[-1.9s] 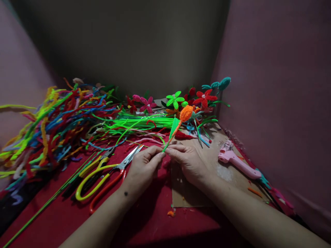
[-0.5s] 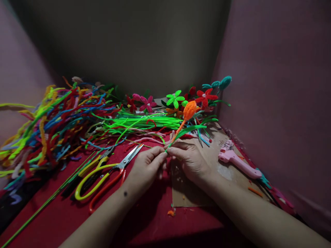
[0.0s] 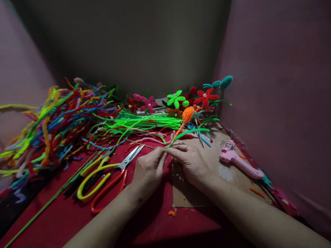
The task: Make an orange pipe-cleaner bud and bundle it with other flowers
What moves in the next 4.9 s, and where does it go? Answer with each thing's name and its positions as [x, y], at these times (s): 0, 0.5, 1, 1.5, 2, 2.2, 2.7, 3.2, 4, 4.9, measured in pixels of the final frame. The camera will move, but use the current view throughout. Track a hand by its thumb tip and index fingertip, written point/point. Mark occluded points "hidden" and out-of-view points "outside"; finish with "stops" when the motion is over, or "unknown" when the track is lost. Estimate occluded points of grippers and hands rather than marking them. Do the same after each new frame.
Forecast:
right hand: [168, 149]/[166, 150] [169, 151]/[168, 153] [166, 151]/[169, 157] [169, 153]/[170, 152] [169, 156]/[171, 154] [169, 153]/[170, 152] stops

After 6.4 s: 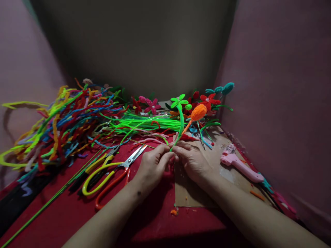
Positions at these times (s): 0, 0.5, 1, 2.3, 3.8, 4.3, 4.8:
orange pipe-cleaner bud with green leaf: [186, 128] [182, 127] [187, 130] [185, 127] [168, 137] [165, 138] [164, 137]
left hand: [172, 153]/[174, 157] [171, 150]/[171, 157] [171, 151]/[172, 158] [172, 152]/[171, 161] [172, 154]/[164, 158] stops
right hand: [173, 148]/[173, 148] [173, 150]/[170, 149] [173, 149]/[172, 150] [173, 151]/[170, 148] [167, 165]/[168, 166] [165, 167]/[169, 172] [166, 164]/[167, 169]

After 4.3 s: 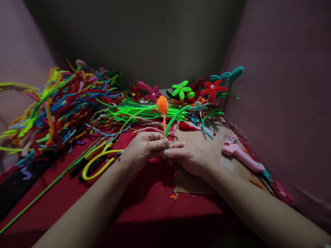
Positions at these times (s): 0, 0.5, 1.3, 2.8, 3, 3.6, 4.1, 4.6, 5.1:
orange pipe-cleaner bud with green leaf: [165, 125] [164, 124] [158, 126] [157, 127] [162, 129] [161, 125] [159, 126] [159, 130] [160, 131]
small tape roll with perforated core: hidden hidden [171, 159] [170, 160] [170, 162] [170, 157] [172, 157] [173, 157] [177, 165]
left hand: [171, 142]/[166, 150] [172, 143]/[166, 147] [169, 141]/[167, 145] [169, 141]/[164, 149] [168, 141]/[173, 137] [168, 140]/[164, 142] [167, 138]/[162, 145] [168, 139]/[161, 149] [167, 140]/[161, 148]
right hand: [165, 154]/[169, 160] [166, 151]/[167, 157] [166, 152]/[157, 158] [167, 151]/[156, 163] [166, 153]/[156, 163] [167, 146]/[157, 157] [170, 152]/[159, 160] [171, 151]/[159, 158] [168, 158]/[163, 159]

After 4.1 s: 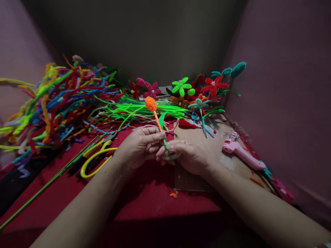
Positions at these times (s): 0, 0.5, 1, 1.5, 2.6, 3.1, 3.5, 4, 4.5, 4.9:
orange pipe-cleaner bud with green leaf: [158, 123] [158, 127] [159, 129] [160, 130] [155, 128] [155, 129] [156, 130] [160, 132] [154, 130] [154, 128]
small tape roll with perforated core: [172, 154] [173, 155] [176, 163] hidden hidden [173, 155] [172, 155] hidden hidden hidden
left hand: [167, 136]/[161, 142] [168, 136]/[161, 146] [167, 138]/[160, 146] [171, 145]/[161, 150] [167, 151]/[167, 155] [169, 147]/[161, 154] [170, 151]/[162, 156] [172, 151]/[159, 157] [167, 149]/[160, 154] [171, 144]/[164, 148]
right hand: [169, 149]/[158, 158] [171, 148]/[158, 156] [167, 156]/[162, 157] [163, 158]/[166, 162] [168, 164]/[162, 168] [164, 167]/[163, 165] [164, 165]/[164, 159] [164, 157]/[164, 157] [165, 156]/[169, 161] [166, 152]/[167, 156]

